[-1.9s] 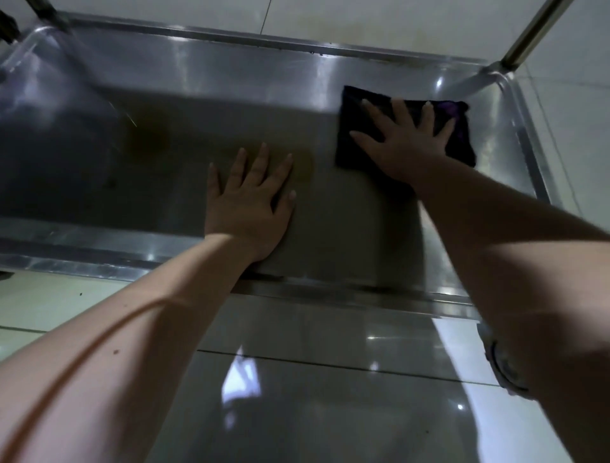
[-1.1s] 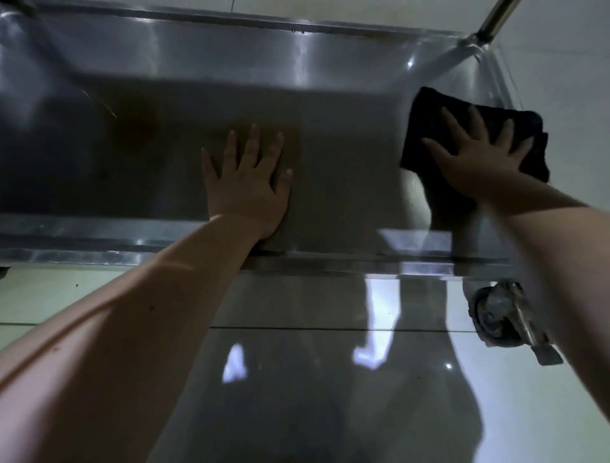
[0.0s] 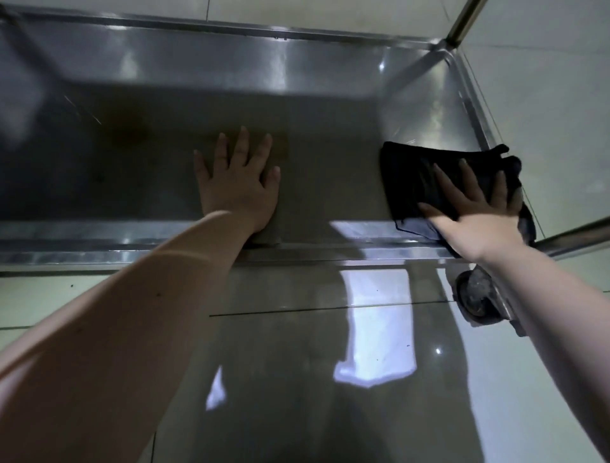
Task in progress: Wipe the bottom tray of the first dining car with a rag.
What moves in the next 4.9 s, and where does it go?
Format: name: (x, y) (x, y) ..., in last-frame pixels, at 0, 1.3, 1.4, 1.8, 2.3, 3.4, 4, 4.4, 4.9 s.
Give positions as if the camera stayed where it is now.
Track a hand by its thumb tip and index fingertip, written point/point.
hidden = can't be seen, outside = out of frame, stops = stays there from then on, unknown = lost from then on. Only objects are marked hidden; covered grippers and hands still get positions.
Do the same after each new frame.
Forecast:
dark purple folded rag: (455, 196) (312, 194) (278, 177) (242, 196) (240, 176) (235, 111) (176, 201) (137, 202) (81, 203)
left hand: (273, 166)/(265, 133) (357, 199)/(332, 151) (320, 182)/(296, 134) (279, 207)/(260, 157) (291, 187)/(271, 140) (281, 120)/(263, 84) (222, 222)/(211, 168) (177, 217)/(165, 167) (138, 209)/(122, 159)
right hand: (419, 207)/(436, 168) (378, 167)/(383, 143) (360, 177)/(364, 148) (338, 199)/(348, 159) (316, 170)/(315, 136) (299, 181)/(305, 143) (298, 177)/(305, 143) (205, 150)/(214, 121) (180, 162)/(183, 131)

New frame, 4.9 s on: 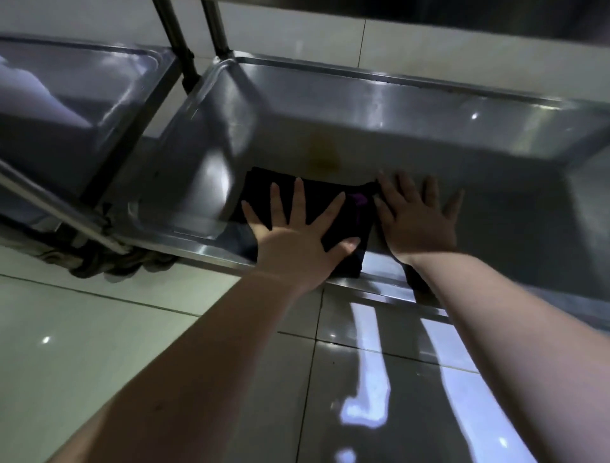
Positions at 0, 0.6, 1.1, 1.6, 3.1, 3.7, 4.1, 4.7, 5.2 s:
dark purple folded rag: (303, 222) (313, 149) (267, 220) (206, 214) (226, 141) (213, 214) (264, 203) (264, 178) (275, 169)
left hand: (357, 237)/(341, 189) (362, 163)/(348, 127) (320, 243)/(310, 192) (248, 228)/(234, 181) (271, 150)/(254, 117) (257, 237)/(244, 187) (339, 230)/(322, 177) (328, 207)/(319, 166) (334, 164)/(320, 129)
right hand: (378, 197)/(381, 169) (377, 203)/(381, 172) (345, 179)/(348, 153) (289, 183)/(296, 152) (289, 194)/(296, 161) (367, 192)/(380, 165) (367, 198)/(380, 170) (361, 201)/(376, 170) (359, 206)/(373, 175)

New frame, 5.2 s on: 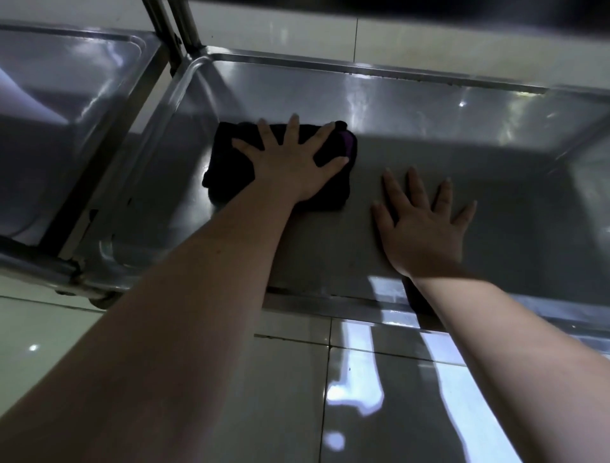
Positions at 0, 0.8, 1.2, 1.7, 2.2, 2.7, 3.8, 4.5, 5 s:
dark purple folded rag: (281, 165) (299, 245) (365, 183) (368, 242) (371, 170) (383, 233) (444, 210) (484, 259) (517, 210)
left hand: (347, 157)/(329, 119) (370, 250)/(357, 197) (437, 178)/(419, 138) (441, 251)/(425, 200) (440, 171)/(421, 134) (457, 239)/(441, 190) (525, 207)/(502, 164) (562, 271)/(544, 218) outside/(589, 176)
right hand: (376, 203)/(389, 169) (448, 198)/(459, 167) (449, 197)/(461, 165) (449, 196)/(462, 163) (452, 195)/(463, 162) (455, 202)/(458, 171) (540, 231)/(537, 195) (572, 216)/(567, 185) (604, 216)/(607, 183)

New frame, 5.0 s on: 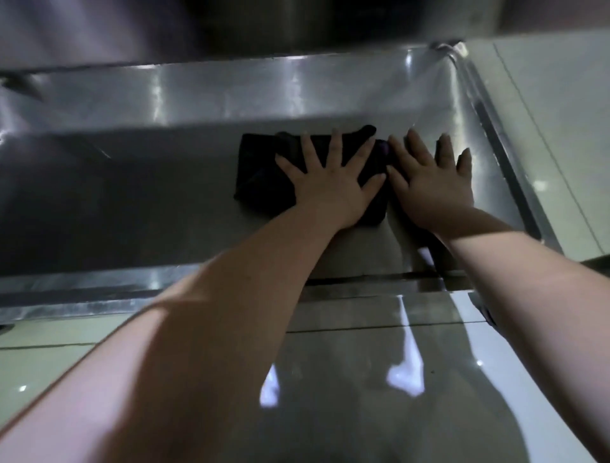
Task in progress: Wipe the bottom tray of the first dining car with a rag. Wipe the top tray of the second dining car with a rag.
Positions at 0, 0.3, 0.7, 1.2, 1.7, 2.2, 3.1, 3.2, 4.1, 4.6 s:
dark purple folded rag: (313, 178) (312, 169) (310, 237) (315, 231) (309, 230) (288, 290) hidden hidden hidden hidden
left hand: (383, 170)/(368, 132) (381, 167)/(367, 131) (355, 219)/(356, 182) (267, 187)/(256, 182) (287, 207)/(287, 166) (226, 300)/(204, 287) unknown
right hand: (389, 169)/(394, 136) (394, 172)/(396, 141) (393, 165)/(390, 152) (364, 210)/(368, 198) (336, 208)/(345, 186) (345, 280)/(328, 258) unknown

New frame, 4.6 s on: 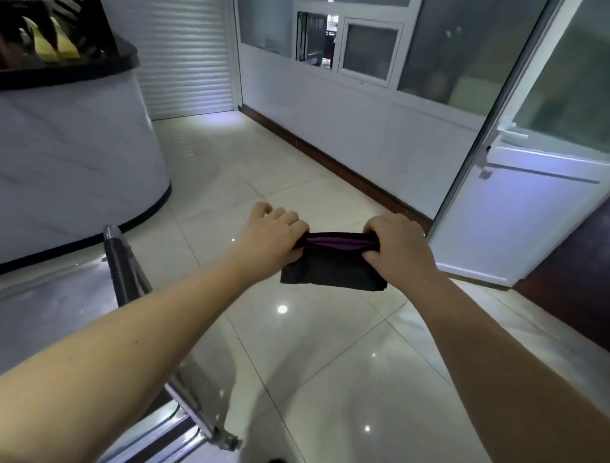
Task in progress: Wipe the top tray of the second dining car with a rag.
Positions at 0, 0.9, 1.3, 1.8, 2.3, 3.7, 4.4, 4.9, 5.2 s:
dark purple folded rag: (335, 260) (239, 131) (157, 130) (76, 127) outside outside outside outside outside
left hand: (303, 244)/(302, 229) (219, 130)/(219, 125) (138, 130)/(137, 127) (59, 129)/(55, 128) outside outside outside (22, 409)/(15, 427) (17, 409)/(12, 427)
right hand: (364, 244)/(365, 236) (255, 122)/(250, 119) (168, 120)/(161, 118) (82, 115)/(73, 115) outside outside outside (17, 381)/(5, 406) outside

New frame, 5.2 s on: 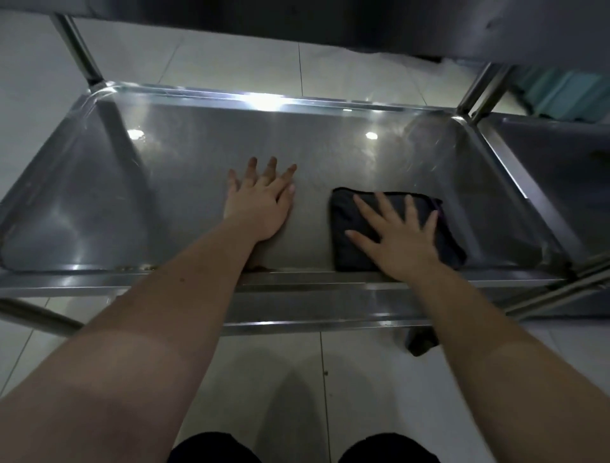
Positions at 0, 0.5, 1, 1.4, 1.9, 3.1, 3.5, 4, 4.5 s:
dark purple folded rag: (394, 230) (365, 230) (447, 231) (407, 234) (488, 238) (494, 238) (394, 238) (364, 238) (278, 225)
left hand: (290, 186)/(292, 161) (298, 190)/(295, 167) (344, 188)/(334, 160) (347, 192)/(334, 162) (347, 194)/(332, 164) (344, 195)/(332, 168) (338, 176)/(337, 154) (403, 245)/(380, 203) (339, 225)/(317, 184)
right hand: (350, 233)/(358, 195) (313, 235)/(322, 194) (405, 232)/(409, 197) (361, 239)/(368, 201) (433, 236)/(444, 203) (445, 232)/(461, 205) (349, 242)/(362, 204) (419, 227)/(421, 208) (395, 240)/(408, 211)

